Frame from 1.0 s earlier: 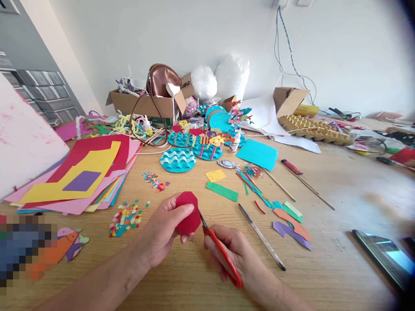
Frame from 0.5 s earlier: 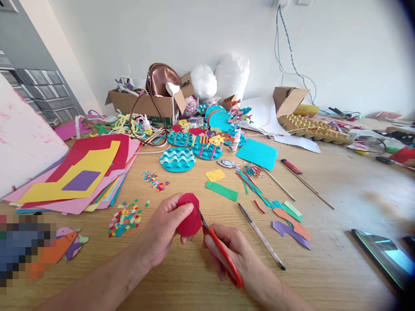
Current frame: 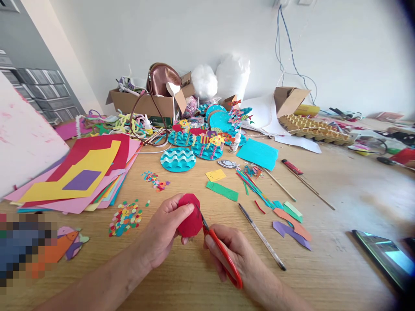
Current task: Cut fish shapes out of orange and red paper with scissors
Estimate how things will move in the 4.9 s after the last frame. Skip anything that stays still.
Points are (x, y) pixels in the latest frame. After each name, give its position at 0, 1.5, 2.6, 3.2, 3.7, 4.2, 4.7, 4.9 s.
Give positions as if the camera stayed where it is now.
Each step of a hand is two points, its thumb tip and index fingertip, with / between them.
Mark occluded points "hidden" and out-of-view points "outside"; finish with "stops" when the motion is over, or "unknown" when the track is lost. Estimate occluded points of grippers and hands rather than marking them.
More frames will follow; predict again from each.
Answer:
red paper piece: (190, 217) (189, 219) (190, 221) (189, 223) stops

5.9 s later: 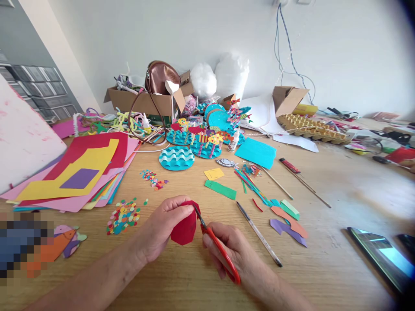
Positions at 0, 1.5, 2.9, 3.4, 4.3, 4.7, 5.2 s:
red paper piece: (185, 225) (185, 222) (179, 199) stops
left hand: (196, 207)/(194, 215) (196, 206)/(194, 213) (193, 202)/(194, 204) (193, 200)/(196, 202) stops

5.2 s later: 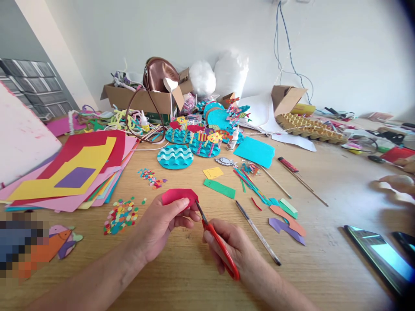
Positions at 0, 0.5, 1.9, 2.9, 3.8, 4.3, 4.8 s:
red paper piece: (180, 196) (178, 195) (178, 196) (182, 212) (186, 223) stops
left hand: (192, 201)/(197, 203) (189, 201)/(194, 204) (188, 202)/(194, 206) (190, 206)/(189, 205) (194, 204)/(196, 214) stops

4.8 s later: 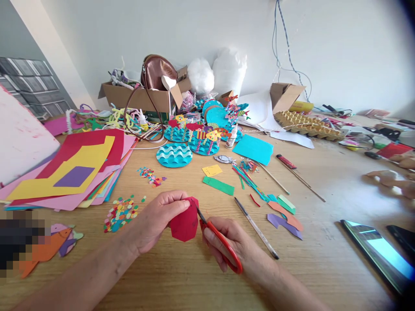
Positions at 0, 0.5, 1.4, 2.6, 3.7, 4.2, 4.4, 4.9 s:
red paper piece: (185, 221) (183, 222) (179, 224) (191, 210) (177, 200) (192, 208) (197, 210) (174, 189)
red-handled scissors: (218, 237) (217, 238) (221, 231) (227, 210) (209, 239) (228, 213) (228, 213) (224, 236)
left hand: (193, 203)/(193, 213) (194, 204)/(191, 216) (194, 209)/(186, 220) (203, 213)/(198, 224) (192, 198)/(194, 211) (203, 213)/(200, 227) (209, 220)/(205, 232) (185, 198)/(187, 202)
right hand: (202, 226)/(215, 248) (200, 227)/(214, 248) (204, 221)/(213, 242) (209, 215)/(217, 211) (197, 227)/(205, 247) (212, 218)/(216, 215) (208, 224)/(217, 217) (207, 230)/(224, 251)

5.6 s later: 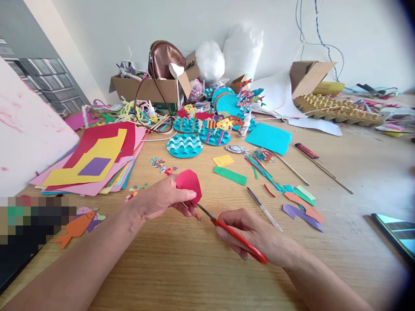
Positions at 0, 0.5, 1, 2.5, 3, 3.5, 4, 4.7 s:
red paper piece: (189, 184) (189, 186) (189, 187) (208, 199) (208, 200) (197, 186) (200, 176) (199, 179)
red-handled scissors: (230, 232) (229, 233) (228, 234) (244, 199) (245, 198) (237, 209) (232, 217) (232, 218)
left hand: (198, 195)/(199, 200) (201, 197)/(199, 201) (201, 198)/(199, 201) (221, 205)/(221, 214) (223, 207)/(221, 214) (213, 187)/(209, 192) (217, 176)/(216, 178) (214, 179)/(214, 180)
right hand: (214, 230)/(234, 246) (212, 233)/(231, 246) (209, 234)/(230, 245) (223, 210)/(232, 201) (223, 206)/(232, 198) (224, 202)/(229, 215) (219, 209)/(226, 226) (219, 210)/(229, 225)

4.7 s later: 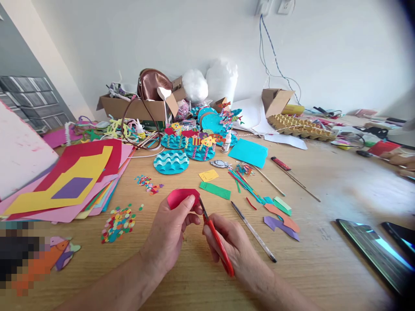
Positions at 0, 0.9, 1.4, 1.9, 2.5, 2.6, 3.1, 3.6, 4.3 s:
red paper piece: (183, 198) (182, 197) (180, 198) (176, 199) (174, 200) (173, 201) (173, 203) stops
red-handled scissors: (215, 236) (215, 234) (214, 237) (212, 240) (211, 243) (211, 242) (211, 243) stops
left hand: (197, 196)/(197, 198) (196, 197)/(198, 199) (195, 199)/(197, 200) (191, 202)/(192, 202) (188, 203)/(190, 207) (187, 204)/(190, 206) (185, 208)/(189, 210) (184, 209)/(188, 214) (185, 211)/(190, 217)
right hand: (203, 227)/(213, 244) (205, 228)/(213, 244) (203, 230)/(213, 246) (201, 232)/(214, 250) (198, 235)/(213, 252) (197, 235)/(212, 252) (196, 236)/(211, 253) stops

